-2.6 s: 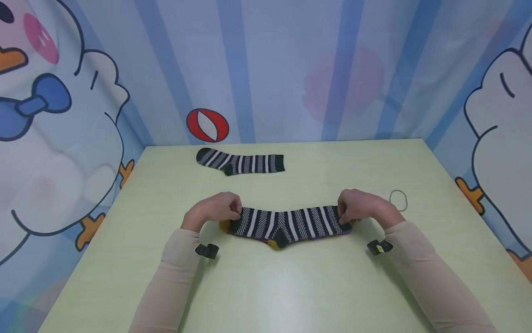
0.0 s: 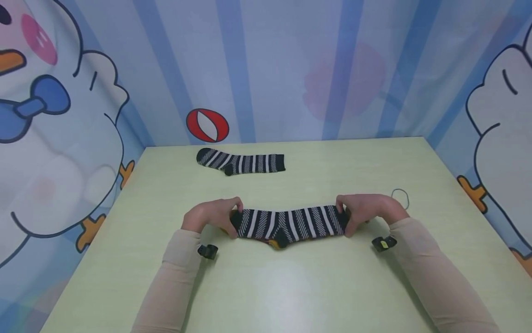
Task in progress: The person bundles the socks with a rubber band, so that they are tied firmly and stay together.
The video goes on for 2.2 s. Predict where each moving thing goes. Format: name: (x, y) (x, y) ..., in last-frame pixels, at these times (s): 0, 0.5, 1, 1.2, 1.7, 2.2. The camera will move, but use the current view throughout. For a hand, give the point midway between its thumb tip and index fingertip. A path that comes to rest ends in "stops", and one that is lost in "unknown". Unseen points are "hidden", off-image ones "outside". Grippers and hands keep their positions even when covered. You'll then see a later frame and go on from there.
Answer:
left hand: (240, 219) (241, 219) (245, 211) (244, 200) (231, 176) (223, 164)
right hand: (337, 220) (335, 220) (324, 207) (317, 197) (291, 180) (278, 169)

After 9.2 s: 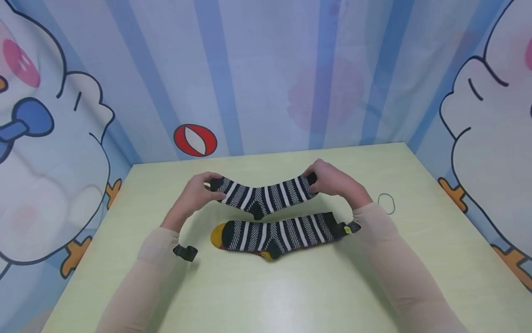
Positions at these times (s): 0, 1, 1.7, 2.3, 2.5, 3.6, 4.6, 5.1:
black and white striped sock: (264, 199) (281, 231) stops
left hand: (227, 185) (244, 212) (243, 221) (240, 219) (241, 220) (241, 225) (238, 224) (236, 220)
right hand: (302, 182) (322, 211) (326, 219) stops

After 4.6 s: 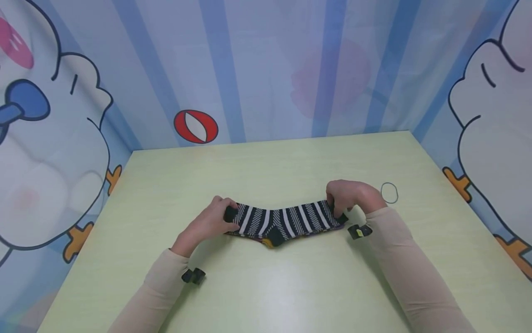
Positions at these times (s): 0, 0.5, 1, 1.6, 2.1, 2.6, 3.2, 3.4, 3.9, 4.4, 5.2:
black and white striped sock: (283, 223) (284, 223) (284, 222) (285, 225) (285, 225) (282, 220) (281, 212) (283, 206) stops
maroon, purple and yellow sock: (267, 243) (267, 243) (267, 243) (267, 243) (267, 243) (219, 221) (220, 218) (222, 206) (265, 219) stops
thin dark rubber band: (389, 192) (389, 192) (389, 192) (389, 192) (389, 192) (390, 195) (389, 194) (388, 193) (387, 193) (386, 193) (375, 180)
left hand: (240, 213) (238, 209) (238, 211) (262, 199) (304, 201) (322, 221) (316, 218) (316, 213) (318, 211) (315, 210) (307, 212)
right hand: (328, 207) (328, 207) (327, 207) (344, 196) (368, 192) (376, 191) stops

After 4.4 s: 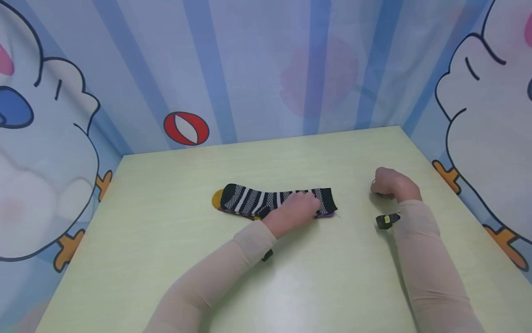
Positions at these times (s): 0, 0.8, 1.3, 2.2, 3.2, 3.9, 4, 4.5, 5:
maroon, purple and yellow sock: (258, 218) (256, 218) (251, 218) (248, 217) stops
thin dark rubber band: (376, 189) (365, 176) (358, 169) (368, 158) (340, 188) (315, 192) (312, 192) (306, 195) (304, 195)
right hand: (369, 188) (366, 187) (350, 165) (360, 146) (330, 185) (309, 186) (306, 185) (301, 188) (301, 190)

